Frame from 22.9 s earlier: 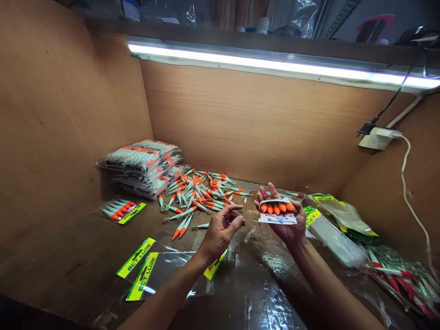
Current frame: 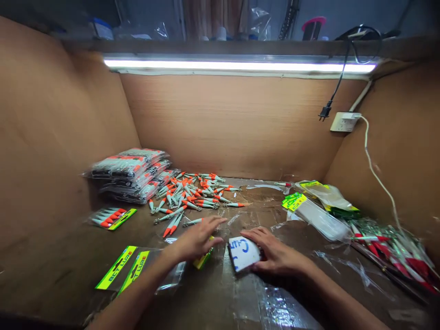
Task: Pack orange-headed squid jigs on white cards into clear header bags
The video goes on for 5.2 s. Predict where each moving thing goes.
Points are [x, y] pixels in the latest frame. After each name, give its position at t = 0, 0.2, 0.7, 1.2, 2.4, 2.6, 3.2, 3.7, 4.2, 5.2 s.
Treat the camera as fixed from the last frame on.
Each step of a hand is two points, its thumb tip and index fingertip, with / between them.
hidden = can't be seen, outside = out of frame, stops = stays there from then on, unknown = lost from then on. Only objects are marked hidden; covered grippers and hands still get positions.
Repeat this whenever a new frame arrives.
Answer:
white card sleeve with blue lettering: [244, 253] [255, 246] [258, 235] [257, 239] [258, 241] [255, 240] [271, 226] [266, 222] [256, 240] [255, 245]
clear bag with yellow header: [190, 257] [185, 253] [189, 253] [224, 208] [228, 242] [222, 221] [217, 221] [221, 225] [226, 234] [217, 240]
left hand: [219, 244]/[228, 223] [197, 240]/[207, 228] [200, 248]/[201, 233] [226, 199]/[221, 200] [235, 231]/[230, 239] [221, 209]/[221, 215] [221, 215]/[222, 210] [230, 227]/[231, 221] [237, 258]/[241, 229] [249, 258]/[245, 221]
right hand: [259, 263]/[242, 235] [270, 246]/[246, 233] [249, 270]/[238, 254] [249, 244]/[250, 218] [256, 232]/[257, 234] [251, 240]/[258, 216] [270, 236]/[275, 212] [280, 234]/[273, 211] [270, 254]/[261, 222] [268, 260]/[256, 227]

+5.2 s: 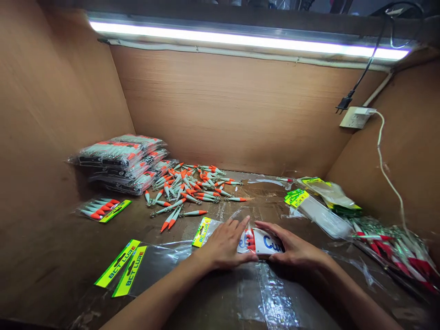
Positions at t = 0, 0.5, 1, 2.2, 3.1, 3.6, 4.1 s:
white card sleeve with blue lettering: [260, 242] [257, 243] [261, 244] [253, 238] [258, 241] [239, 199] [223, 203]
clear bag with yellow header: [220, 236] [220, 236] [219, 236] [223, 235] [218, 234] [227, 227] [238, 234]
left hand: [255, 256]/[250, 217] [252, 225]/[246, 227] [242, 233]/[249, 238] [238, 255]/[240, 225] [256, 267]/[258, 227] [253, 227]/[249, 199] [226, 213]/[234, 194]
right hand: [273, 258]/[260, 223] [273, 259]/[260, 223] [273, 258]/[259, 224] [268, 255]/[255, 230] [259, 255]/[252, 225] [280, 235]/[290, 200] [270, 228]/[272, 202]

